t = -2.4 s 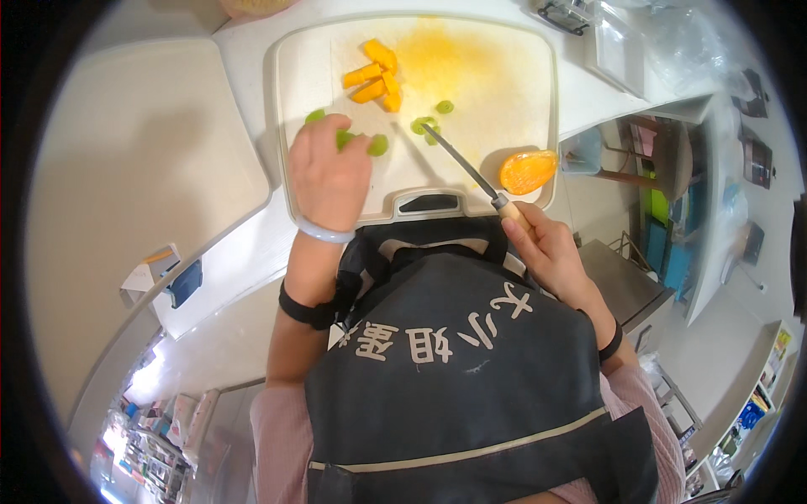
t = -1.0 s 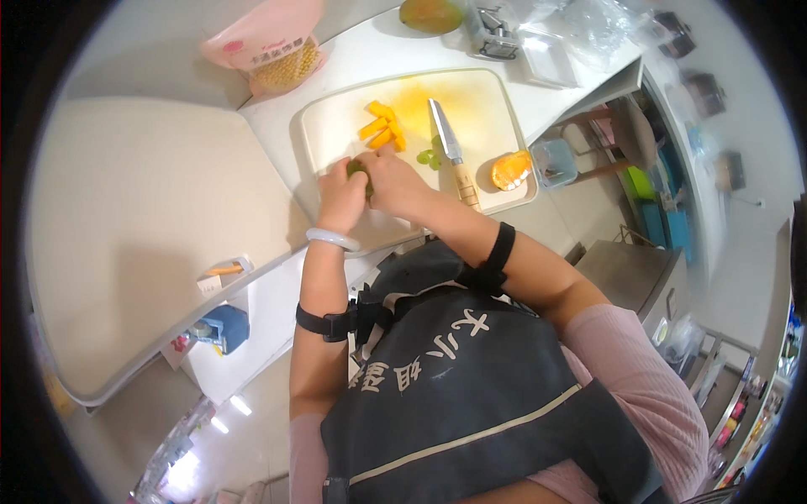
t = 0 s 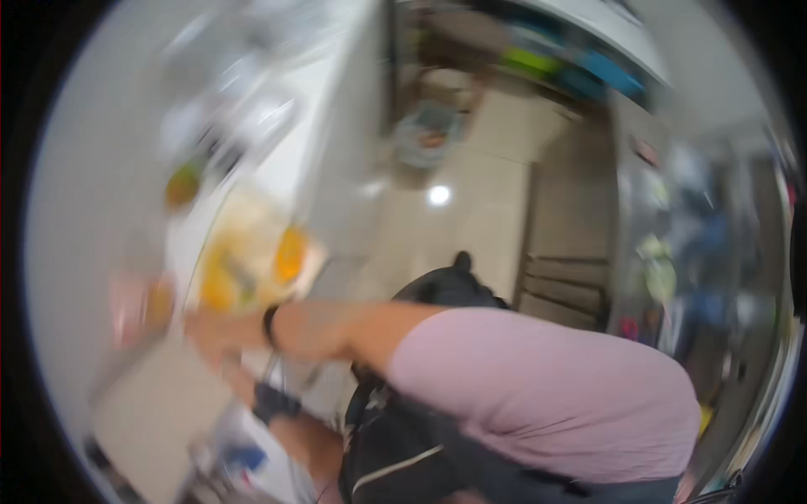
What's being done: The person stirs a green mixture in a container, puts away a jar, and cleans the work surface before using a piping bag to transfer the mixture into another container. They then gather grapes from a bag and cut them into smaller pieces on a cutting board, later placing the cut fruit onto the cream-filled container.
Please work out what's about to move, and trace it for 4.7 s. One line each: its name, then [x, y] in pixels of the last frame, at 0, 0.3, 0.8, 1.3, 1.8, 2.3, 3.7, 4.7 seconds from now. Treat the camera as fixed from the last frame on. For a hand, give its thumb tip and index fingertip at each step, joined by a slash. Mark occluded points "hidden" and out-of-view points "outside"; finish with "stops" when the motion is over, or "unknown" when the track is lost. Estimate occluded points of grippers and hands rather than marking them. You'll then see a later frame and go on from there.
handful of green grape halves: [208, 346] [199, 348] [219, 377] [290, 237] [422, 79] [579, 102] [628, 161] [641, 159]
green grape half: hidden hidden [208, 353] [196, 320] [560, 111] [637, 196] [635, 181] hidden
left hand: [213, 361]/[220, 346] [188, 354]/[189, 336] [207, 378]/[203, 371] [198, 398]/[196, 387] [417, 62]/[425, 63] [586, 98]/[588, 102] [632, 160]/[633, 167] [644, 157]/[646, 168]
right hand: [207, 371]/[200, 362] [185, 362]/[185, 362] [185, 341]/[186, 341] [204, 330]/[199, 321] [564, 112]/[560, 105] [641, 193]/[642, 194] [641, 182]/[640, 185] [649, 162]/[651, 161]

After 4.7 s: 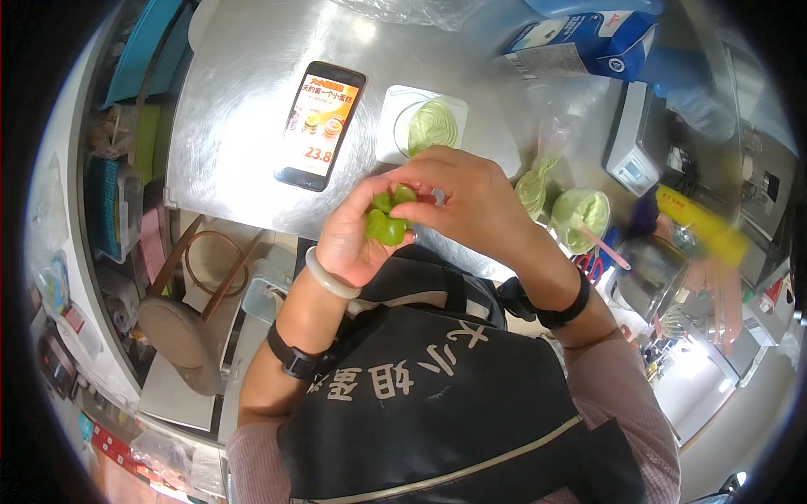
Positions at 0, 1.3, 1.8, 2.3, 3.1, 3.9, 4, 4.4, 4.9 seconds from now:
handful of green grape halves: [388, 215] [379, 191] [375, 210] [377, 201] hidden [401, 221] [405, 220] [394, 228] [404, 225]
green grape half: hidden hidden hidden [440, 145] [422, 130] hidden hidden hidden hidden
green grape half: hidden hidden hidden hidden hidden hidden hidden [430, 187] [446, 136]
left hand: [379, 175]/[414, 181] [378, 156]/[397, 148] [363, 162]/[389, 173] [380, 163]/[396, 168] [395, 134]/[410, 124] [380, 156]/[433, 182] [386, 157]/[437, 183] [416, 182]/[430, 186] [421, 186]/[437, 183]
right hand: [406, 206]/[401, 180] [422, 141]/[421, 144] [379, 223]/[368, 191] [441, 158]/[440, 129] [429, 129]/[435, 120] [410, 226]/[399, 196] [415, 223]/[398, 195] [440, 204]/[422, 174] [458, 147]/[443, 127]

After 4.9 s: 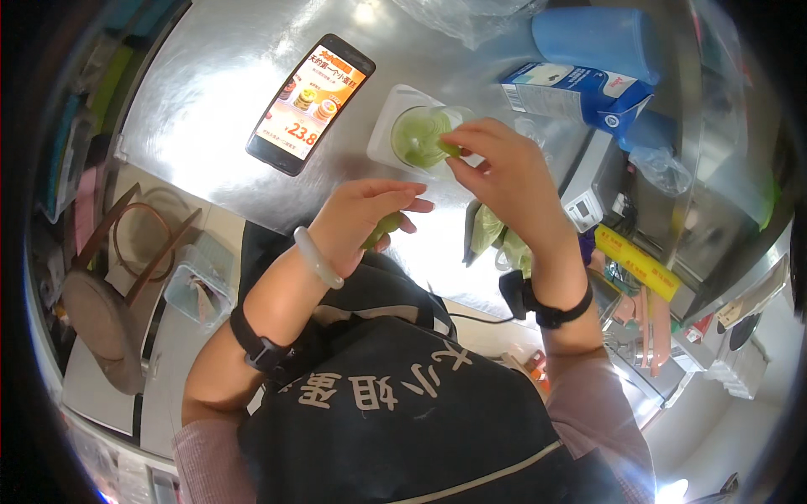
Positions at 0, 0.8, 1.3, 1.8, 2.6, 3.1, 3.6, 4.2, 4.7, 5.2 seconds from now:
handful of green grape halves: [383, 228] [391, 211] [359, 142] [341, 198] [354, 222] hidden hidden [349, 131] [353, 151] hidden
green grape half: [448, 147] [427, 162] [409, 145] hidden hidden hidden hidden hidden hidden hidden
green grape half: hidden hidden hidden hidden [394, 199] [425, 141] hidden hidden hidden hidden
green grape half: hidden hidden hidden hidden hidden hidden hidden [393, 123] [421, 136] [442, 146]
left hand: [412, 191]/[422, 191] [413, 177]/[425, 178] [386, 145]/[396, 121] [329, 129]/[374, 149] [365, 152]/[385, 201] [394, 116]/[406, 117] [377, 142]/[402, 137] [402, 67]/[410, 123] [416, 101]/[412, 159] [430, 97]/[425, 109]
right hand: [456, 161]/[448, 137] [445, 162]/[440, 160] [420, 132]/[417, 129] [423, 173]/[426, 164] [396, 212]/[402, 192] [431, 151]/[435, 147] [433, 146]/[429, 153] [392, 153]/[409, 125] [375, 183]/[390, 151] [432, 158]/[440, 153]

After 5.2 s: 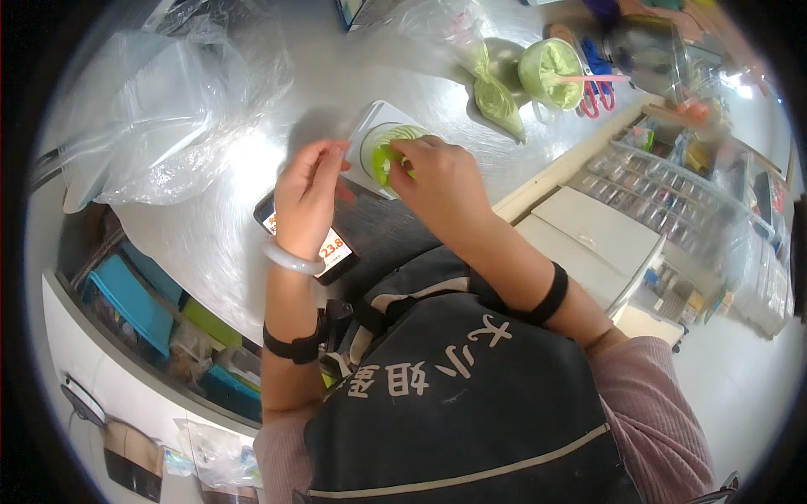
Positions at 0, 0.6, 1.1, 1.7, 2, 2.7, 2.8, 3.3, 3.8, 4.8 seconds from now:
handful of green grape halves: hidden hidden hidden [325, 225] [368, 244] [438, 196] [428, 184] [382, 200] [438, 150] [436, 159]
green grape half: [387, 154] [386, 148] [385, 137] [383, 138] [383, 138] [383, 138] hidden hidden hidden hidden
green grape half: hidden hidden hidden hidden hidden [415, 135] [399, 149] [393, 127] [408, 115] [408, 124]
left hand: [334, 150]/[345, 147] [354, 156]/[370, 136] [354, 164]/[372, 137] [282, 168]/[338, 156] [305, 203]/[363, 178] [433, 177]/[443, 166] [428, 168]/[435, 161] [376, 183]/[382, 169] [434, 133]/[439, 124] [431, 139]/[439, 128]
right hand: [394, 169]/[394, 153] [392, 145]/[401, 139] [392, 143]/[401, 136] [384, 193]/[382, 166] [389, 246]/[374, 218] [430, 133]/[400, 127] [415, 141]/[388, 141] [409, 119]/[403, 118] [429, 97]/[419, 100] [438, 96]/[416, 111]

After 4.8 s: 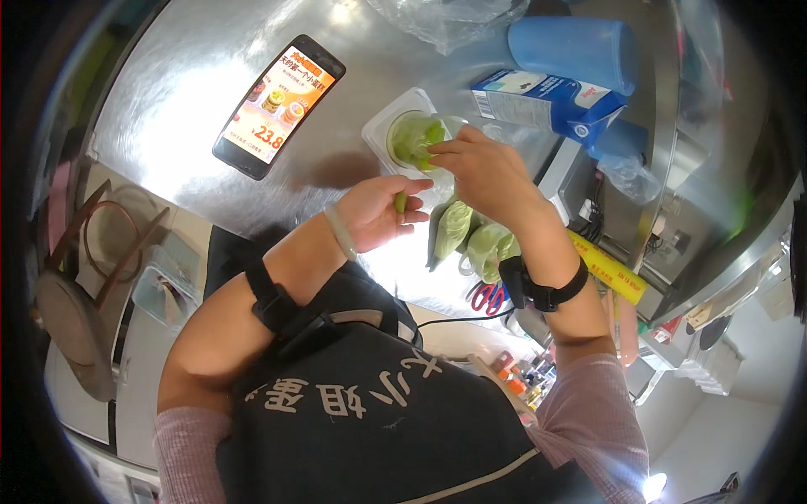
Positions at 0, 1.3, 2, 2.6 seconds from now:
green grape half: [424, 161] [441, 148] stops
left hand: [421, 186]/[430, 188] [405, 190]/[413, 191] [372, 173]/[381, 151] [370, 174]/[383, 149]
right hand: [464, 172]/[438, 163] [463, 151]/[466, 134] [466, 144]/[463, 143] [464, 141]/[463, 138]

